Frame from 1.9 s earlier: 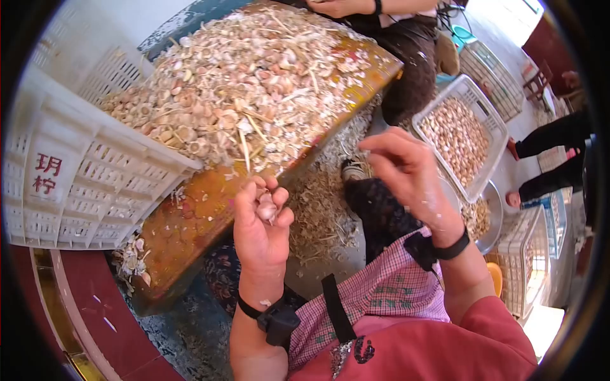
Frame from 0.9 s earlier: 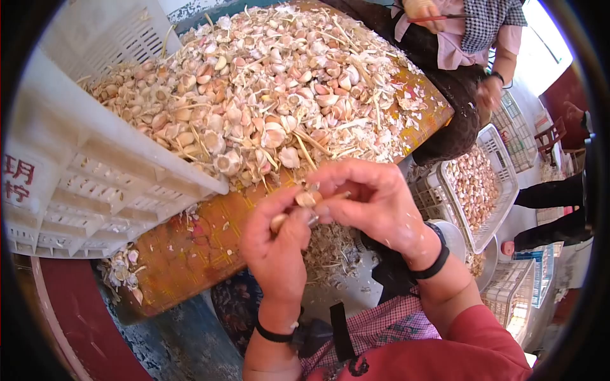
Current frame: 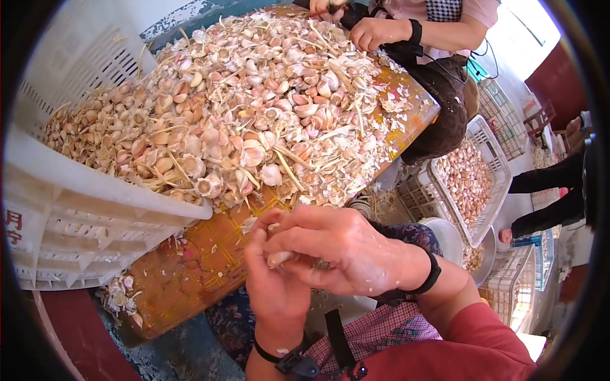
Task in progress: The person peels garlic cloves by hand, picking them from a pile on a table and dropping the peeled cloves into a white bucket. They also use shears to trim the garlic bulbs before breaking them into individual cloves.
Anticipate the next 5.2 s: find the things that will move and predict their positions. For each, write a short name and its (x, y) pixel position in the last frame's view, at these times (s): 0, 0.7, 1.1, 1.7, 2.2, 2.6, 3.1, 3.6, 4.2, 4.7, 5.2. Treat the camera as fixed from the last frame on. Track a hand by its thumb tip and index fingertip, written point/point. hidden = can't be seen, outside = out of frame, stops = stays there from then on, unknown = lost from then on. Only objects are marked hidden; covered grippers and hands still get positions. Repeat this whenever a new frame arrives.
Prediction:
handful of garlic cloves: hidden (280, 243) (281, 246) (285, 253) (261, 253) (269, 253) (274, 252) (269, 253) (260, 256) (284, 269) (267, 250)
small garlic clove: (279, 257) (303, 199) (293, 208) (277, 223) hidden hidden hidden hidden hidden hidden hidden
left hand: (259, 227)/(274, 212) (297, 228)/(285, 205) outside (259, 226)/(274, 211) (236, 226)/(251, 231) (249, 224)/(260, 217) (253, 222)/(265, 217) (245, 221)/(255, 216) (241, 224)/(249, 222) (263, 234)/(282, 227) (248, 220)/(255, 216)
right hand: (293, 262)/(278, 251) (313, 203)/(300, 182) outside (296, 228)/(285, 217) (323, 164)/(315, 147) (300, 171)/(304, 165) (301, 171)/(303, 164) (335, 248)/(321, 251) (296, 186)/(292, 177) (470, 369)/(447, 376) (291, 155)/(286, 146)

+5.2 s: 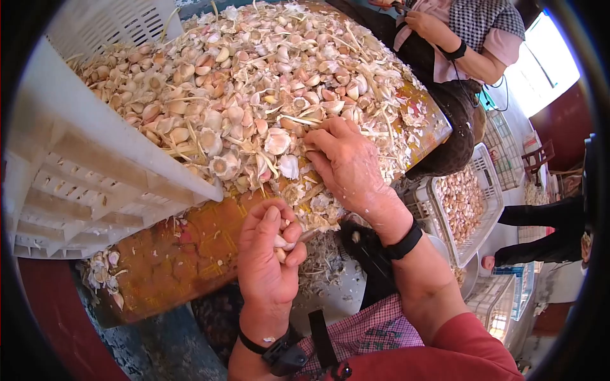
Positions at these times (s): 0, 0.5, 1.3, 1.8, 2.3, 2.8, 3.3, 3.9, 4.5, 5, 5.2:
handful of garlic cloves: (283, 243) (279, 240) (271, 235) (268, 231) (254, 235) (274, 235) (278, 238) (283, 242) (396, 250) (477, 232) hidden
partial garlic bulb: (277, 141) (277, 141) (277, 141) (277, 141) (276, 143) (279, 185) (284, 203) (292, 225) (380, 228) hidden hidden
left hand: (267, 208)/(275, 206) outside/(389, 380) (238, 212)/(263, 204) (242, 209)/(257, 196) (226, 214)/(239, 208) (250, 211)/(255, 195) outside (272, 230)/(279, 205) (396, 234)/(395, 219) (496, 214)/(488, 210) (491, 209)/(473, 205)
right hand: (317, 149)/(314, 139) (395, 346)/(399, 347) (288, 226)/(273, 205) (322, 155)/(314, 144) (277, 142)/(278, 129) (283, 192)/(278, 171) outside (313, 206)/(293, 191) (424, 215)/(411, 215) (476, 225)/(474, 218) (476, 232)/(468, 221)

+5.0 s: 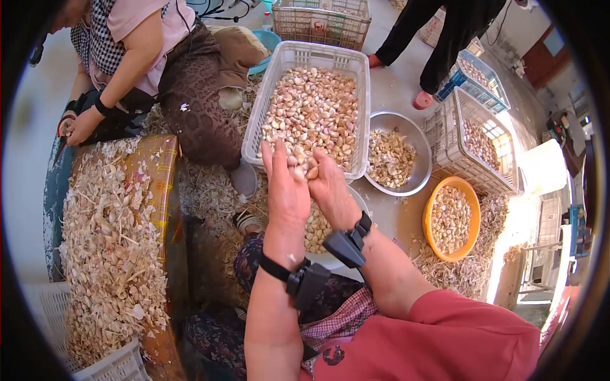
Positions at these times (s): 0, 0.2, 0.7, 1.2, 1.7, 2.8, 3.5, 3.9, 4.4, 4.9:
garlic clove with loose skin: hidden hidden hidden hidden hidden hidden (130, 310) outside (144, 375) (138, 351)
left hand: (275, 145)/(280, 138) (288, 128)/(287, 131) (210, 252)/(225, 261) (157, 352)/(146, 350) (151, 331)/(134, 333) (152, 322)/(136, 315) (145, 333)/(137, 324) outside outside (133, 353)/(135, 348)
right hand: (306, 147)/(294, 147) (334, 135)/(316, 136) (252, 149)/(248, 160) (153, 340)/(140, 340) (117, 326)/(105, 324) (163, 309)/(150, 305) (129, 311)/(123, 300) outside outside (122, 345)/(126, 346)

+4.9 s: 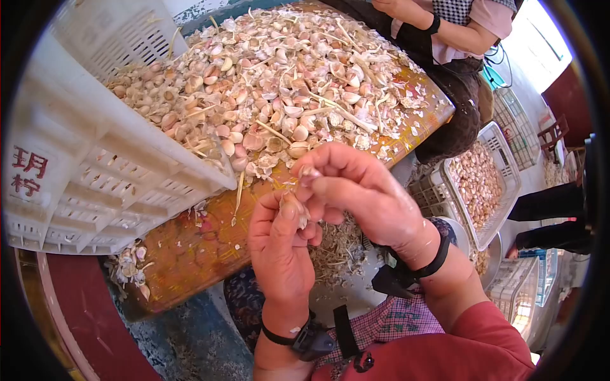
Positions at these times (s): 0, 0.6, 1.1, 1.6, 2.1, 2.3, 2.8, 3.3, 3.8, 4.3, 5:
handful of garlic cloves: hidden hidden (287, 222) (294, 222) (302, 221) (306, 221) (290, 224) hidden hidden hidden (310, 226)
pale garlic clove: hidden hidden hidden hidden hidden hidden hidden hidden hidden (319, 134) (345, 152)
left hand: (284, 204)/(290, 199) (277, 188)/(299, 174) (282, 200)/(285, 191) (293, 190)/(308, 195) (317, 198)/(314, 189) (326, 196)/(316, 174) (274, 194)/(288, 185) (277, 191)/(284, 183) (294, 195)/(302, 192) outside (292, 201)/(302, 192)
right hand: (312, 180)/(300, 185) (311, 201)/(304, 175) (349, 145)/(350, 130) (318, 195)/(315, 190) (315, 181)/(294, 199) (319, 174)/(314, 184) (480, 200)/(481, 188) (332, 147)/(335, 144) (316, 203)/(308, 192) (328, 139)/(328, 133) (350, 148)/(334, 141)

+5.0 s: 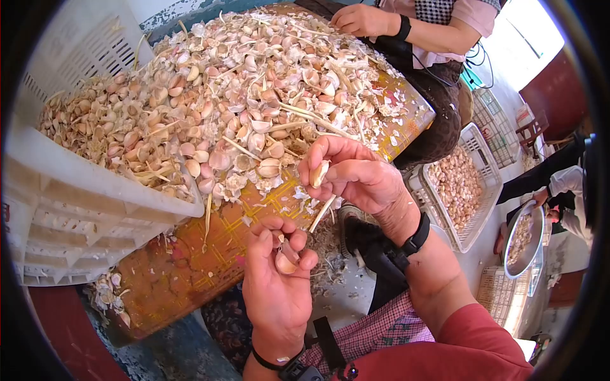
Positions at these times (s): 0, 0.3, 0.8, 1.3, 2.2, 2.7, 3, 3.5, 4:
handful of garlic cloves: (285, 257) (240, 250) (239, 250) (237, 250) hidden hidden hidden hidden hidden
garlic clove cluster: (269, 168) (269, 168) (269, 168) (269, 168) (269, 168) (272, 169) (282, 169) (285, 197) (309, 348)
left hand: (263, 230)/(274, 220) (225, 228)/(233, 224) (223, 228)/(227, 221) (215, 225)/(219, 212) outside/(384, 359) outside outside (240, 242)/(242, 220) (297, 333)/(298, 302)
right hand: (325, 169)/(307, 161) (449, 155)/(431, 154) (451, 231)/(458, 218) (283, 149)/(278, 144) (300, 162)/(287, 150) (291, 169)/(281, 161) (304, 167)/(294, 160) (312, 188)/(295, 183) (313, 309)/(288, 293)

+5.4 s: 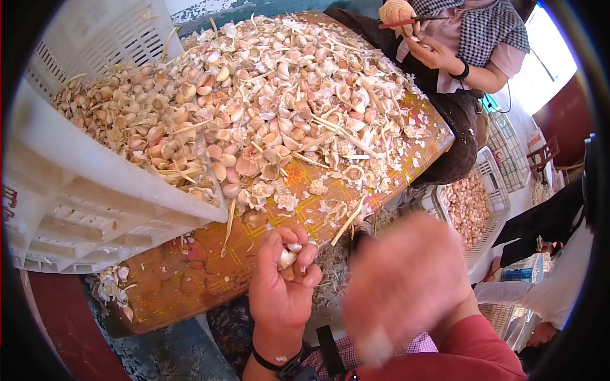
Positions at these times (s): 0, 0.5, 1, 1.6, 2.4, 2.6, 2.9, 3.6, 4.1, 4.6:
handful of garlic cloves: (288, 255) (296, 254) (268, 256) hidden hidden hidden (259, 248) (252, 252) (248, 255) (236, 252)
papery garlic bulb piece: hidden hidden hidden (301, 251) (311, 277) (314, 285) hidden hidden hidden hidden
left hand: (269, 237)/(285, 240) (271, 239)/(298, 233) (247, 233)/(258, 229) (296, 267)/(276, 238) outside (325, 298)/(320, 276) (236, 235)/(247, 223) (225, 242)/(235, 225) (220, 244)/(229, 232) (208, 243)/(217, 228)
right hand: (359, 317)/(342, 298) (340, 317)/(322, 301) (289, 173)/(276, 151) (320, 263)/(312, 242) outside (350, 291)/(337, 283) (273, 185)/(264, 162) (256, 194)/(245, 175) (288, 161)/(290, 154) (250, 177)/(252, 168)

